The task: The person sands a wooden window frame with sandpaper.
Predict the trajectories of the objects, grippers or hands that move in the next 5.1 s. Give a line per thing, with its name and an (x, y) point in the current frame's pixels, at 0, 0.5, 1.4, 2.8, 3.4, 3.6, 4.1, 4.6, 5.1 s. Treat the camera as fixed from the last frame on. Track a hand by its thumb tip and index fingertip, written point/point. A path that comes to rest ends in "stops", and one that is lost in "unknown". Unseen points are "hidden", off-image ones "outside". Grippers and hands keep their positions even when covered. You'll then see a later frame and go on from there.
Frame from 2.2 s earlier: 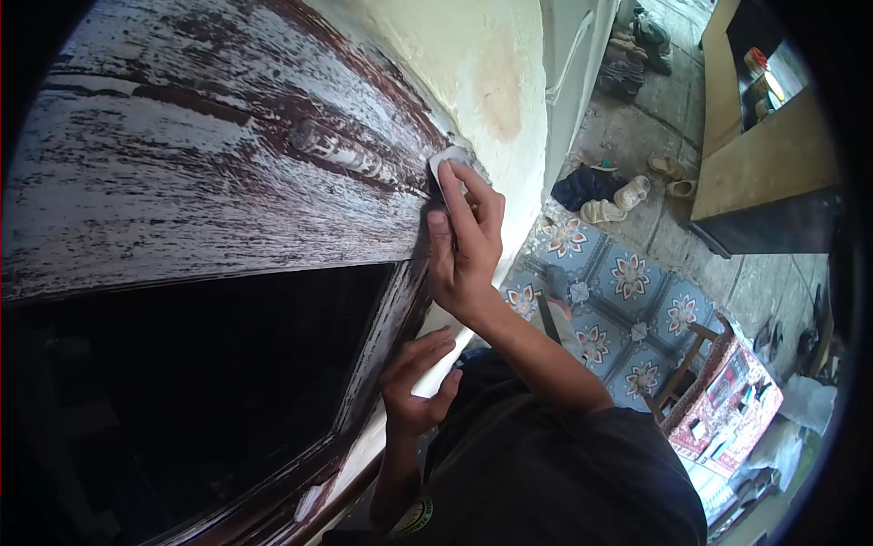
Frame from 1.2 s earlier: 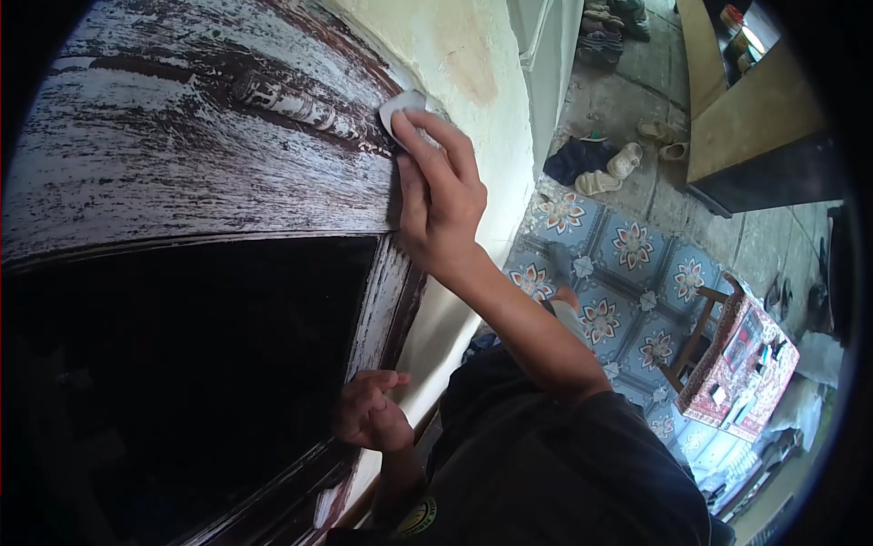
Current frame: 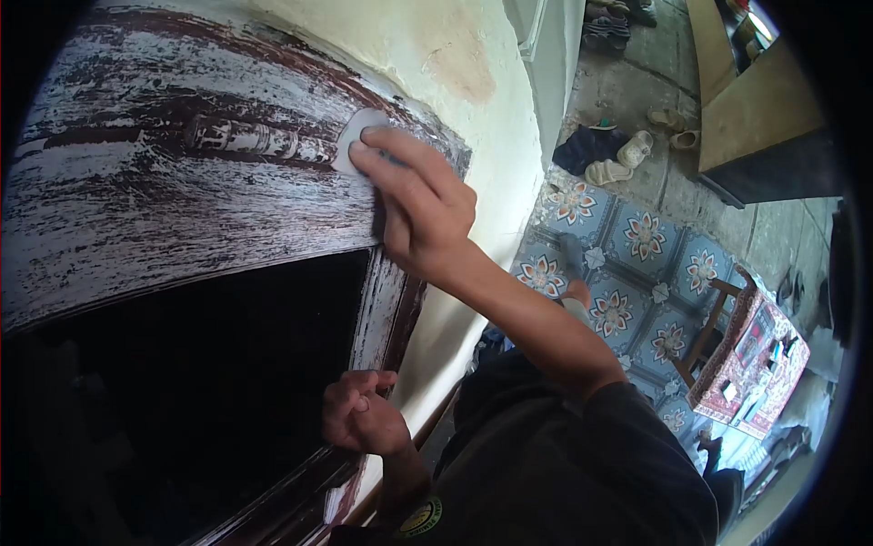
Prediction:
small gray folded sandpaper: (359, 139) (389, 228) (399, 153) (362, 147) (410, 203) (387, 174) (402, 243) (445, 176) (408, 263)
left hand: (356, 405)/(340, 387) (334, 405)/(316, 384) (331, 388)/(310, 361) (343, 373)/(313, 345) (349, 378)/(325, 345) (354, 374)/(330, 339) (332, 368)/(313, 333) (350, 382)/(328, 349) (355, 385)/(338, 356)
right hand: (393, 184)/(368, 157) (398, 241)/(374, 228) (393, 209)/(394, 163) (387, 184)/(366, 153) (413, 226)/(398, 201) (395, 217)/(382, 182) (398, 273)/(406, 222) (390, 257)/(434, 196) (376, 328)/(406, 262)

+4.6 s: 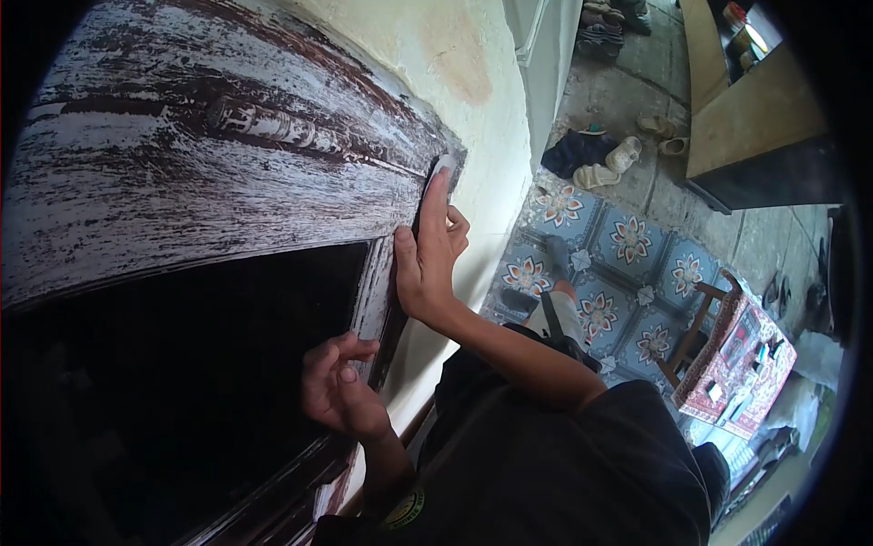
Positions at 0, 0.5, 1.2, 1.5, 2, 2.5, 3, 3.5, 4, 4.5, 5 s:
small gray folded sandpaper: (442, 173) (404, 258) (436, 166) (436, 182) (414, 259) (413, 265) (411, 271) (445, 171) (410, 260) (439, 181) (413, 241)
left hand: (347, 372)/(327, 339) (351, 376)/(335, 347) (356, 369)/(333, 340) (357, 368)/(332, 338) (348, 383)/(327, 351) (386, 407)/(364, 366) (374, 433)/(352, 373) (378, 421)/(353, 366) (411, 405)/(376, 336) (380, 423)/(339, 338) (386, 418)/(342, 335)
right hand: (387, 251)/(430, 193) (371, 321)/(401, 257) (371, 257)/(425, 182) (372, 275)/(425, 200) (376, 328)/(410, 254) unknown

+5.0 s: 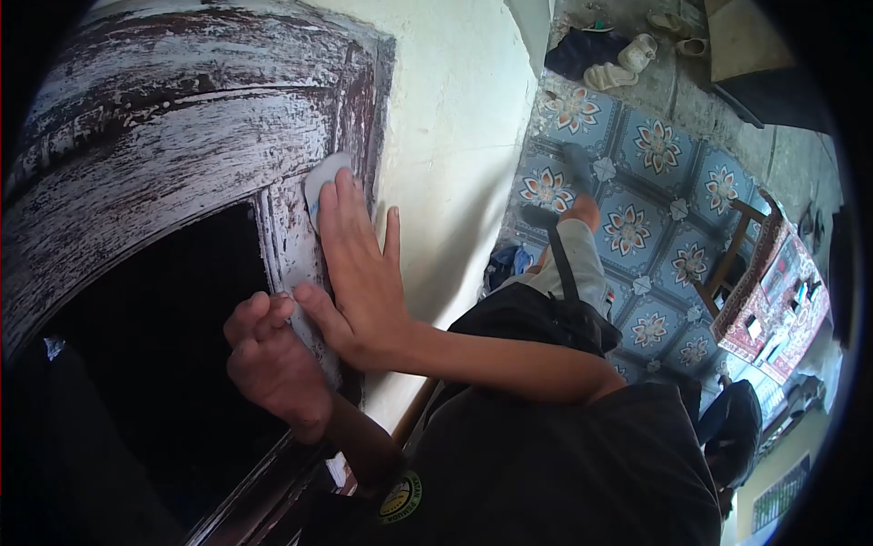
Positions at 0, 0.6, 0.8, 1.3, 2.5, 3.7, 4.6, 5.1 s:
small gray folded sandpaper: (327, 179) (334, 153) (347, 69) (343, 152) (348, 147) (348, 123) (362, 108) (346, 142)
right hand: (289, 255)/(341, 155) (282, 234)/(343, 142) (287, 191)/(349, 107) (293, 233)/(346, 150) (292, 231)/(350, 145) (329, 154)/(356, 95) (353, 131)/(367, 88) (335, 159)/(347, 104)

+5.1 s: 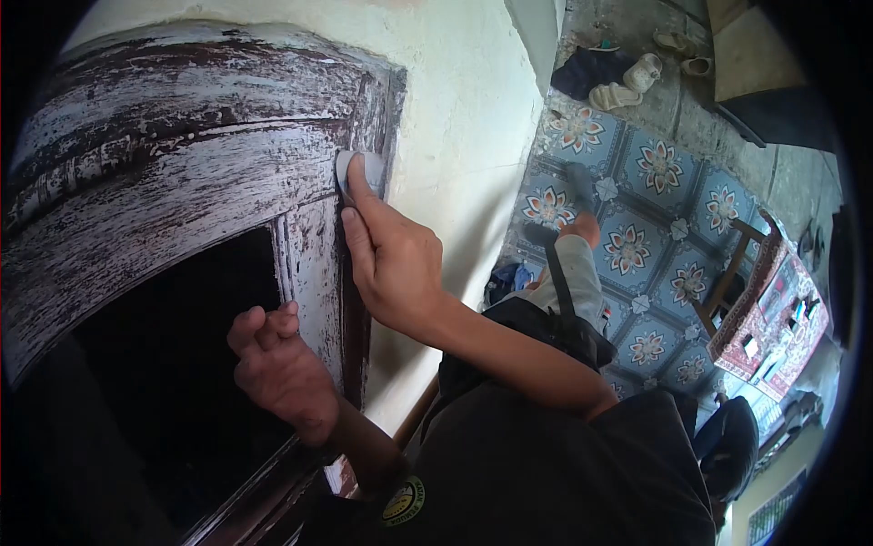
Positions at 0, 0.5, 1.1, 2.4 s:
small gray folded sandpaper: (359, 172) (370, 86) (382, 99) (370, 194)
right hand: (348, 188)/(360, 135) (362, 130)/(365, 98) (364, 155)/(374, 113) (347, 228)/(354, 182)

